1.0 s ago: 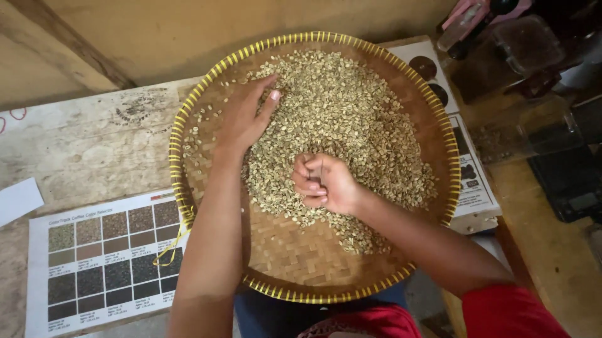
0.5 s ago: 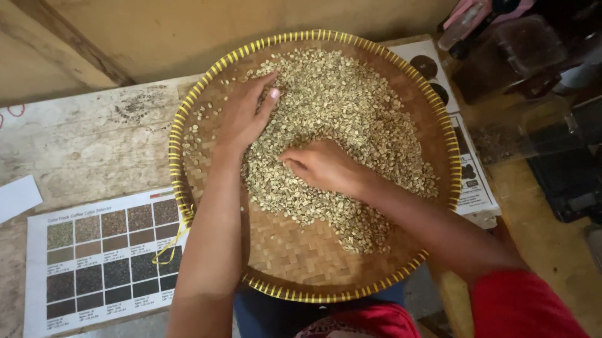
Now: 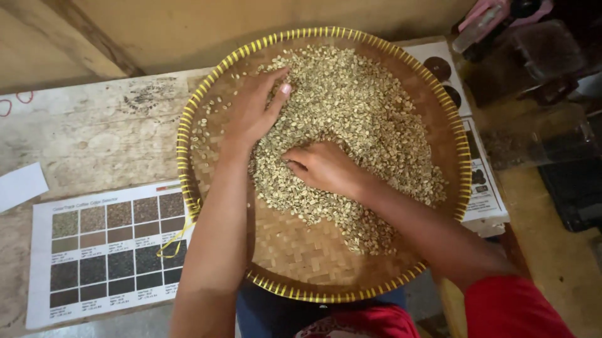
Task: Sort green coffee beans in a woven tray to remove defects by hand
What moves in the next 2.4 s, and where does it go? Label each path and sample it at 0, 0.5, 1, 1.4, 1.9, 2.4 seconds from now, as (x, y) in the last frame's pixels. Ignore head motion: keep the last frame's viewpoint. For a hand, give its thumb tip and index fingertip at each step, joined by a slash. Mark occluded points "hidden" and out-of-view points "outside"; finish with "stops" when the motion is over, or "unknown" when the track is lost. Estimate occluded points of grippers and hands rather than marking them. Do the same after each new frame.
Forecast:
defective green coffee beans: hidden hidden (308, 140) (336, 148) hidden hidden
right hand: (293, 168)/(287, 164) (293, 166)/(288, 166) (298, 144)/(293, 144) (330, 139)/(324, 136) (431, 143)/(421, 145) (562, 117)/(551, 117)

